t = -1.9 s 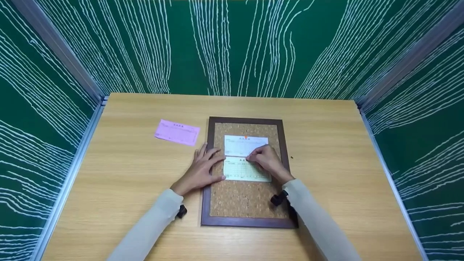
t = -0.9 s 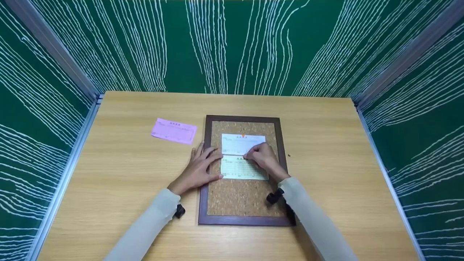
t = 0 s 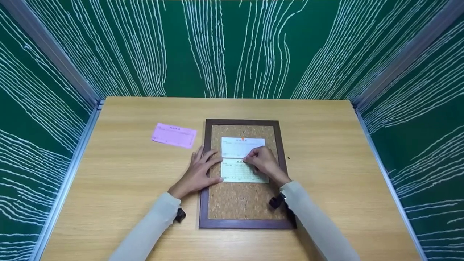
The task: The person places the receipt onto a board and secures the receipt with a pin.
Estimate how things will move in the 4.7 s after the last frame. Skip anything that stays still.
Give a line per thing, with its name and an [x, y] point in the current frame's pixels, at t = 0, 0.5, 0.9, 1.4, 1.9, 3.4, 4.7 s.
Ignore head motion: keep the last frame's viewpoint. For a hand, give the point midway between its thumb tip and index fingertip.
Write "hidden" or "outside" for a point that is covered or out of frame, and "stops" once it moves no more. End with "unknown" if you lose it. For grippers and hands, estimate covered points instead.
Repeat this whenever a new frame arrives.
right hand: [255, 159] [252, 158] [252, 158] [253, 159] [254, 158] [254, 159] [264, 152]

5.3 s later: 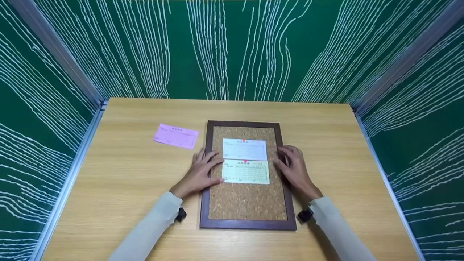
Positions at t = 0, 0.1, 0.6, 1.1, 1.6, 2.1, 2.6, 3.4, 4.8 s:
left hand: [234, 169] [234, 169] [232, 166] [213, 147] [200, 141] [189, 134] [182, 131] [171, 124] [164, 130]

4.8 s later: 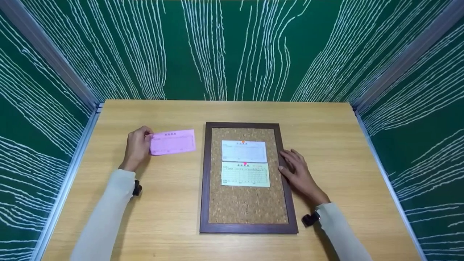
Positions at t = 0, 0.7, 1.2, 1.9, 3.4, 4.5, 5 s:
pink paper receipt: [173, 142] [175, 146] [183, 150] [196, 155] [217, 168] [222, 171] [224, 171]
left hand: [161, 133] [162, 137] [168, 141] [181, 147] [202, 157] [207, 159] [209, 160]
right hand: [289, 157] [289, 157] [289, 157] [289, 158] [286, 158] [267, 173] [262, 176]

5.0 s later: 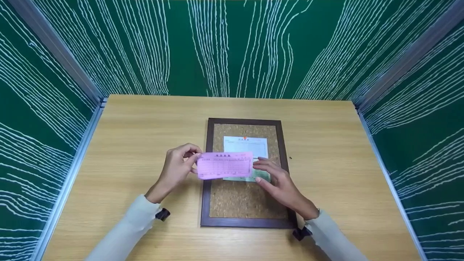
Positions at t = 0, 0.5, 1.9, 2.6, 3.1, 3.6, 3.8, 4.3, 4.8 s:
pink paper receipt: [225, 165] [230, 167] [249, 181] [248, 190] [247, 192] stops
left hand: [211, 154] [216, 155] [236, 169] [236, 177] [236, 178] stops
right hand: [263, 171] [264, 173] [282, 189] [281, 198] [280, 200] [281, 202] stops

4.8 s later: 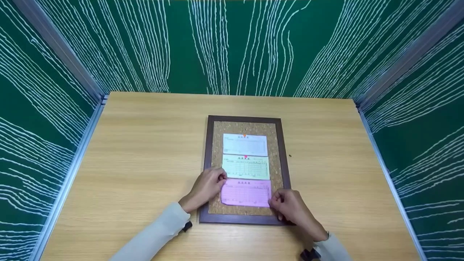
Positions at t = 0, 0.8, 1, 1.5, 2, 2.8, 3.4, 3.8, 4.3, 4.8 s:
left hand: [235, 179] [235, 178] [234, 179] [234, 179] [235, 183] [235, 186] stops
right hand: [281, 201] [283, 195] [286, 191] [295, 175] [299, 167] [301, 160] [303, 157] [302, 156] [300, 153] [298, 152]

